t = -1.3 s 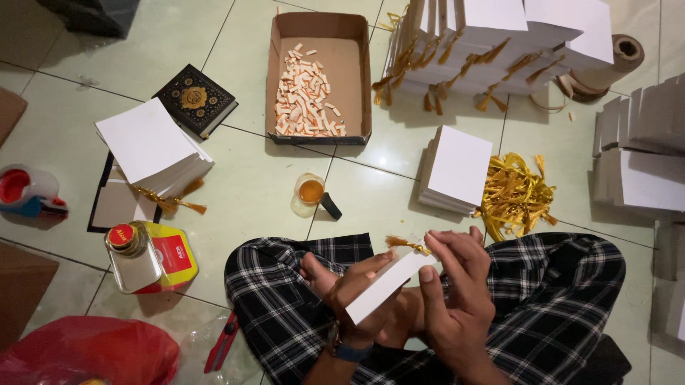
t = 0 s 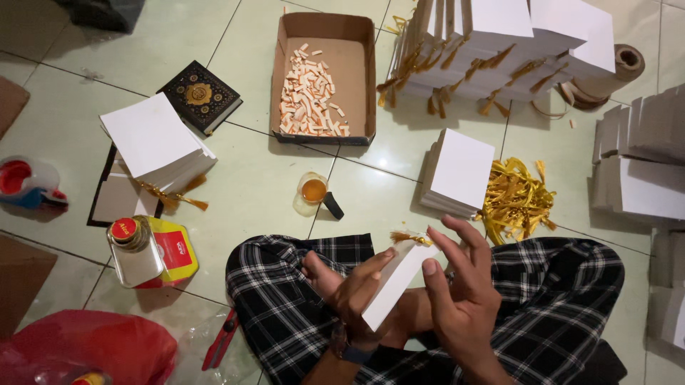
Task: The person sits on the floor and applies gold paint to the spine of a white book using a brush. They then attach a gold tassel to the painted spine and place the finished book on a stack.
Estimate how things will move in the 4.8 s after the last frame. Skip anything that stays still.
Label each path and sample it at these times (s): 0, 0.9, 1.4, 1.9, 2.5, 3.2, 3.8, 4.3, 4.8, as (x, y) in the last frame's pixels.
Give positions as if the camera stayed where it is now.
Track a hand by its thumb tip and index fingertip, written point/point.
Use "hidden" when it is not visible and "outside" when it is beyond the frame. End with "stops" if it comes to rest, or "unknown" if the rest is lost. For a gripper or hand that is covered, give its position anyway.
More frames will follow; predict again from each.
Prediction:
white book block with gold tassel: (394, 282) (387, 270) (361, 238) (360, 240) (353, 229) (296, 167) (137, 128) (136, 136) (141, 135)
left hand: (385, 307)/(374, 276) (357, 274)/(334, 267) (339, 227)/(334, 242) (336, 228)/(335, 251) (318, 236)/(336, 219) (306, 234)/(301, 214) (294, 202)/(289, 198) (315, 197)/(315, 199) (320, 200)/(313, 200)
right hand: (432, 267)/(433, 239) (421, 262)/(429, 223) (409, 270)/(424, 246) (404, 272)/(413, 260) (372, 267)/(375, 249) (324, 175)/(323, 166) (144, 105)/(160, 120) (137, 107)/(158, 123) (139, 112)/(163, 100)

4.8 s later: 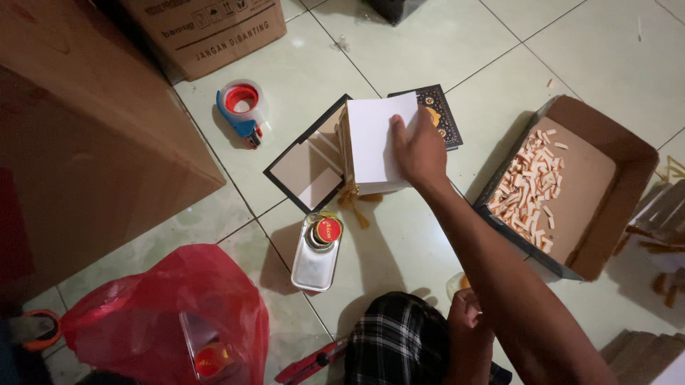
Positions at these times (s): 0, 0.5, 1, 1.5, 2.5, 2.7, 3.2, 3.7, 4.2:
plain white book block: outside outside outside (678, 383) outside outside outside outside outside
left hand: (501, 313)/(485, 301) (485, 307)/(476, 292) (463, 298)/(465, 299) (475, 298)/(466, 294) outside outside/(576, 384) (555, 370)/outside (543, 361)/outside (547, 366)/outside
right hand: (401, 122)/(417, 117) (430, 166)/(439, 154) outside/(632, 383) outside/(677, 382) outside outside outside outside outside

